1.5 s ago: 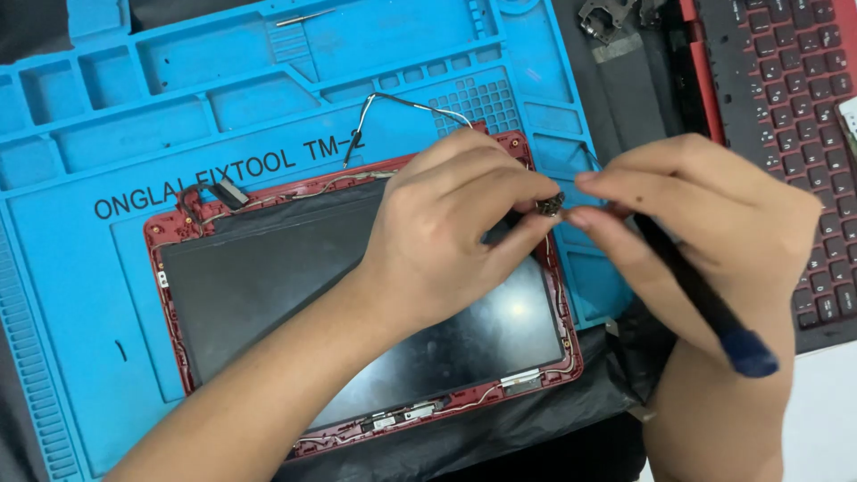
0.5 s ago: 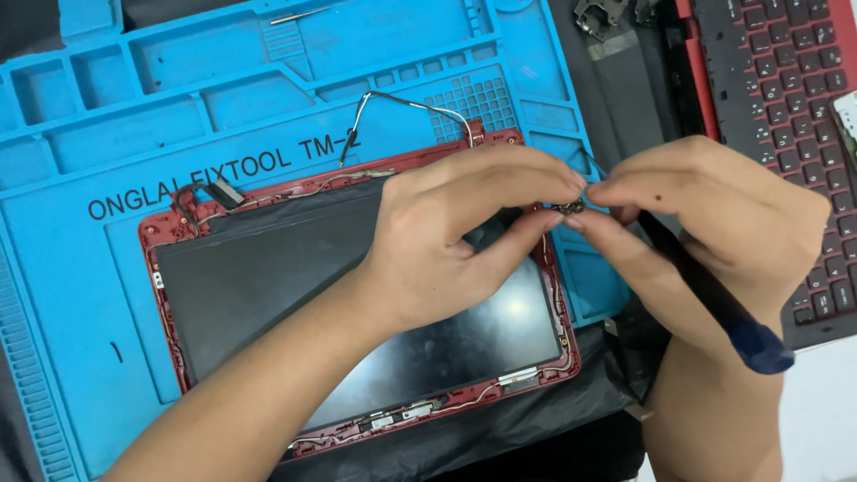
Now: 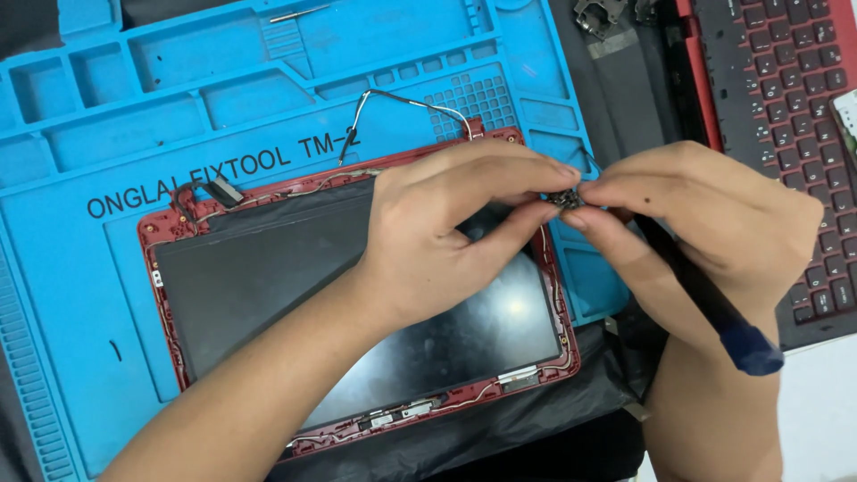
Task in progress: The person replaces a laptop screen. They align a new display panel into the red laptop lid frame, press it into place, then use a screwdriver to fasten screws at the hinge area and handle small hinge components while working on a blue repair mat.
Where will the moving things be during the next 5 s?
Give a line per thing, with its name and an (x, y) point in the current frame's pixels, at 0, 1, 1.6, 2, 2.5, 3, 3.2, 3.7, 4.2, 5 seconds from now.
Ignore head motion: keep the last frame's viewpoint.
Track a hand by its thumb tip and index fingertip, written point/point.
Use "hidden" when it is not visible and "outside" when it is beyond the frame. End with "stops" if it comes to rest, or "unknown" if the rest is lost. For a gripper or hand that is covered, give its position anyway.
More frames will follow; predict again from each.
black screwdriver with blue cap and tape: (662, 242) (654, 244) (654, 244) (648, 243) (649, 244) (650, 248) (652, 247) (657, 255) (647, 262) (645, 258)
left hand: (545, 205)/(559, 177) (547, 195)/(556, 181) (548, 196)/(561, 179) (547, 196)/(562, 169) (550, 199)/(568, 184) (549, 211)/(573, 197) (552, 212)/(577, 203) (563, 217)/(577, 195) (562, 217)/(582, 187) (549, 215)/(568, 187)
right hand: (568, 206)/(598, 178) (569, 197)/(595, 185) (565, 203)/(594, 182) (567, 199)/(595, 187) (566, 201)/(593, 185) (564, 214)/(594, 195) (566, 208)/(599, 188) (568, 204)/(603, 191) (570, 209)/(597, 209) (567, 213)/(603, 206)

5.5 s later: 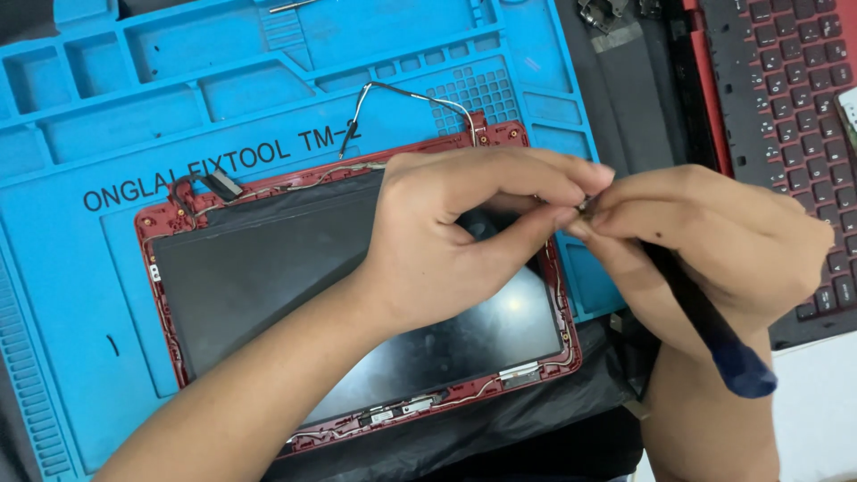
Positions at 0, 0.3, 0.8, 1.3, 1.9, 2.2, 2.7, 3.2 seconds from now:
black screwdriver with blue cap and tape: (664, 264) (717, 244) (787, 283) (692, 222) (640, 271) (681, 245) (759, 273) (687, 229)
small magnet with screws: (585, 206) (558, 195) (577, 192) (594, 189) stops
left hand: (561, 204)/(580, 184) (558, 197)/(564, 183) (557, 233)/(582, 226) (610, 205)/(643, 161) (563, 267)/(579, 250) (539, 260)/(545, 239) (469, 214)/(470, 212) (475, 219)/(469, 211)
right hand: (573, 207)/(607, 208) (616, 205)/(658, 198) (649, 200)/(716, 199) (638, 186)/(668, 177) (583, 272)/(586, 251) (636, 250)/(608, 222) (796, 369)/(755, 333) (752, 373)/(729, 348)

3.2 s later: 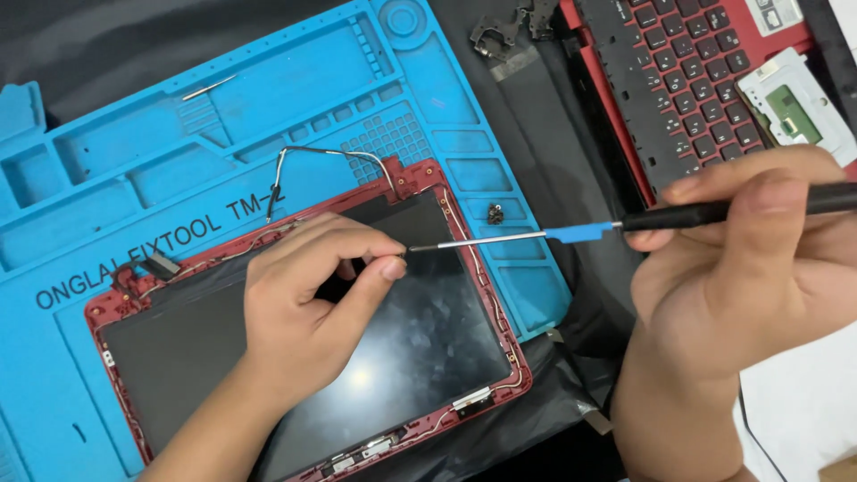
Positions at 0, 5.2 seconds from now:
left hand: (397, 260)/(390, 253) (197, 383)/(110, 300)

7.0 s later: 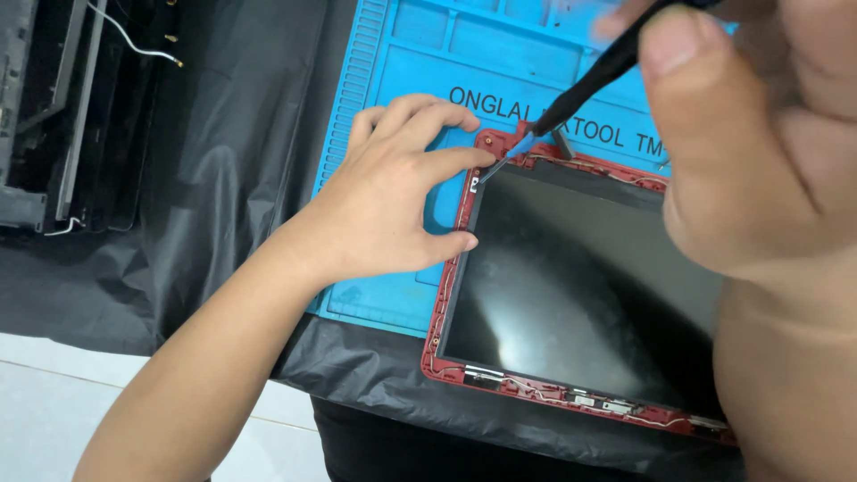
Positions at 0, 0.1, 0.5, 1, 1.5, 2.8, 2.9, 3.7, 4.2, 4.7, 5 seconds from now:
black screwdriver with blue cap and tape: (558, 112) (552, 122) (563, 132) (541, 115) (547, 126) (549, 121) (547, 127) (528, 144) (544, 141) (583, 132) (539, 150)
right hand: (643, 35)/outside (618, 53)/(630, 8) (612, 80)/(651, 33) (614, 88)/(666, 26) (595, 70)/(622, 2) (561, 100)/(610, 36) (570, 107)/(625, 45) (587, 132)/(612, 75) (592, 93)/(579, 58) (609, 115)/(622, 64) (572, 99)/(550, 43)

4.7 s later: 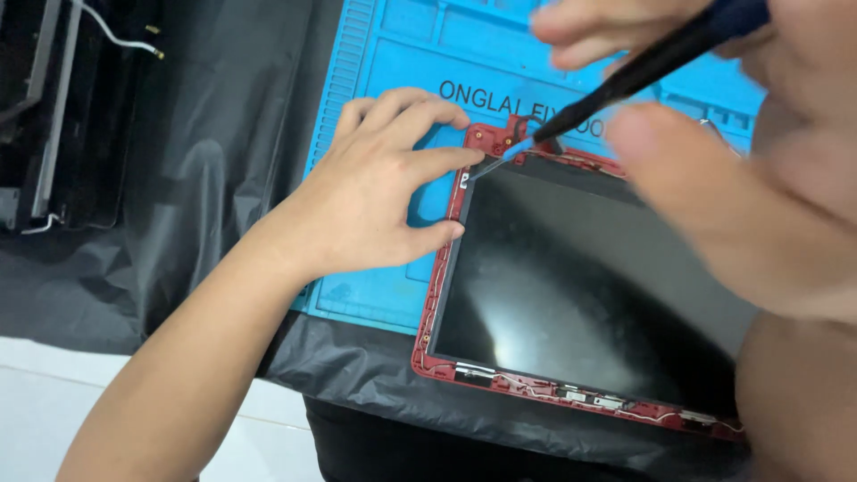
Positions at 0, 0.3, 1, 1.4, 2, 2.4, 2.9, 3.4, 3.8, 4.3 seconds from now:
black screwdriver with blue cap and tape: (569, 118) (527, 136) (530, 126) (540, 113) (520, 124) (521, 128) (545, 139) outside (809, 385) (849, 422)
left hand: (450, 235)/(477, 160) (450, 239)/(479, 165) (441, 242)/(471, 167) (446, 245)/(472, 167) (447, 258)/(475, 158) (456, 274)/(478, 157) (460, 274)/(484, 156) (466, 242)/(488, 153) (480, 242)/(488, 162) outside
right hand: (594, 100)/(605, 50) (555, 84)/(532, 30) (591, 101)/(579, 50) (534, 117)/(552, 72) (547, 87)/(541, 36) (573, 75)/(568, 41) (603, 97)/(578, 92) outside (829, 409)/outside (791, 433)/(840, 410)

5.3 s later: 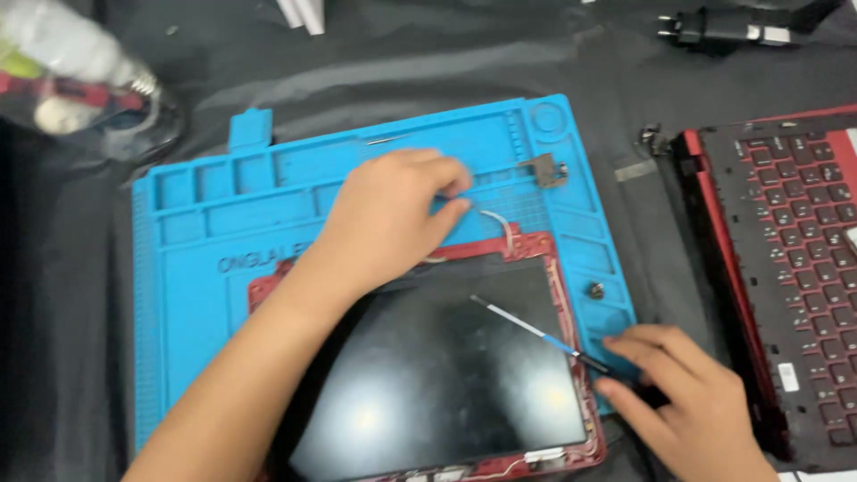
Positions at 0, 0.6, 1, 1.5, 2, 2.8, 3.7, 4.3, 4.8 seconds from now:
metal laptop hinge bracket: (545, 170) (550, 169) (444, 264) (274, 342) (265, 331) (259, 364) (271, 334) (280, 300) (267, 289)
left hand: (473, 208)/(466, 191) (517, 173)/(525, 164) (421, 273)/(431, 259) (282, 360)/(280, 333) (260, 341)/(251, 321) (254, 362)/(241, 354) (239, 354)/(229, 351) (273, 374)/(257, 361) (225, 322)/(212, 322)
right hand: (600, 387)/(611, 346) (584, 401)/(601, 353) (620, 390)/(635, 338) (355, 344)/(332, 297) (292, 289)/(279, 306) (307, 378)/(284, 333) (309, 324)/(289, 306) (316, 270)/(306, 251) (286, 255)/(276, 241)

